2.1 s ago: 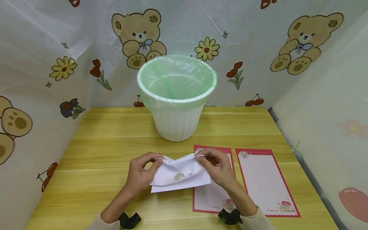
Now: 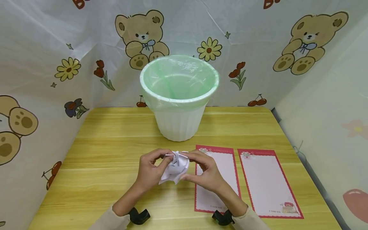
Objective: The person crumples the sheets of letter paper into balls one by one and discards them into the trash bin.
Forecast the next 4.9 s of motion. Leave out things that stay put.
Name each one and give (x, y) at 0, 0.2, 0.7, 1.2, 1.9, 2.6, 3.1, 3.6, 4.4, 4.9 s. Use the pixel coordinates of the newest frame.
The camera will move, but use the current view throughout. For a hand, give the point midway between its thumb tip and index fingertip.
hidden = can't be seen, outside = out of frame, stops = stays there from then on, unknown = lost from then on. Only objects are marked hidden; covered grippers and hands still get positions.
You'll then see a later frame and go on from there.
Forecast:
white letter paper: (175, 167) (176, 168) (176, 168) (176, 171) (181, 169) (184, 169) (179, 169) stops
left hand: (175, 158) (176, 158) (175, 158) (177, 160) (175, 162) (182, 167) (179, 164) stops
right hand: (183, 167) (183, 167) (182, 167) (183, 168) (191, 163) (193, 162) (187, 166) (186, 167) (184, 170) (183, 170)

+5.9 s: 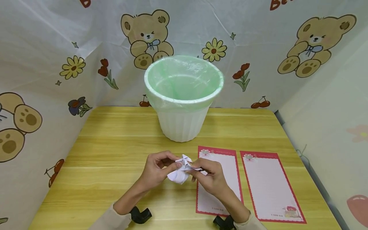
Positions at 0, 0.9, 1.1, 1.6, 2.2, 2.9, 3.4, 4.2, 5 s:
white letter paper: (182, 169) (184, 165) (184, 167) (183, 170) (185, 163) (189, 162) (190, 161) (191, 164) (191, 170)
left hand: (182, 164) (188, 168) (186, 169) (183, 169) (189, 167) (187, 166) (185, 165) (185, 169) (186, 172)
right hand: (190, 173) (195, 170) (194, 171) (191, 173) (195, 164) (194, 165) (196, 162) (196, 159) (195, 165)

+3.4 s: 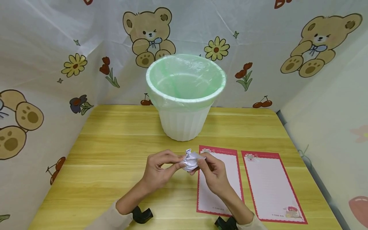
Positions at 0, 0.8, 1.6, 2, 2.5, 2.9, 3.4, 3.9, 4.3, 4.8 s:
white letter paper: (191, 161) (192, 164) (193, 169) (193, 170) (191, 172) (190, 171) (191, 168) (190, 169) stops
left hand: (187, 164) (187, 169) (188, 172) (187, 174) (186, 175) (186, 175) (185, 172) (183, 172) (182, 173) (179, 173)
right hand: (197, 161) (197, 159) (196, 165) (196, 166) (196, 171) (197, 169) (202, 161) (215, 136) (223, 110) (229, 84)

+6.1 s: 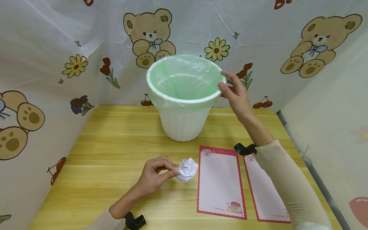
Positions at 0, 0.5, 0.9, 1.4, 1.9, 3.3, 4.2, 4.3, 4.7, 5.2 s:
white letter paper: (187, 169) (188, 164) (187, 157) (180, 141) (174, 122) (174, 81) hidden hidden hidden hidden
left hand: (179, 174) (179, 169) (178, 162) (170, 146) (163, 126) (164, 82) (175, 71) (174, 72) (172, 74) (160, 79)

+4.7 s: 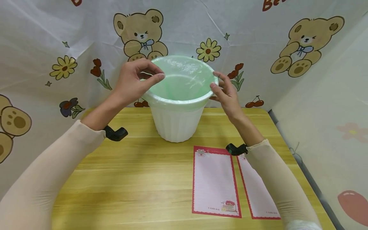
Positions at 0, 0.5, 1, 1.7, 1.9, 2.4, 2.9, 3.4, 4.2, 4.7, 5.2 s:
left hand: (164, 74) (152, 80) (153, 104) (171, 137) (181, 145) (192, 160) (198, 175) (199, 178) (200, 178) (201, 179) (199, 182)
right hand: (216, 79) (216, 79) (222, 88) (223, 125) (226, 134) (229, 154) (232, 175) (229, 180) (229, 181) (228, 182) (228, 185)

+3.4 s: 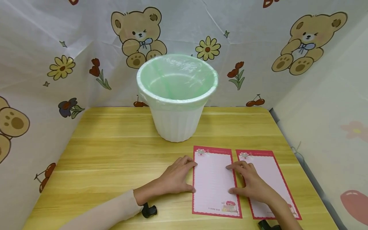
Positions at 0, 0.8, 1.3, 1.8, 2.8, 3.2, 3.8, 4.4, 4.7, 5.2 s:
red-bordered pink letter paper: (215, 180) (215, 180) (216, 180) (214, 183) (213, 180) (213, 179) (210, 178) (203, 171) (201, 170) (201, 163)
left hand: (199, 178) (200, 178) (201, 179) (199, 182) (196, 173) (194, 172) (190, 168) (190, 161) (193, 164) (201, 169)
right hand: (229, 180) (229, 181) (229, 182) (229, 185) (232, 177) (234, 175) (230, 170) (222, 165) (215, 165) (207, 163)

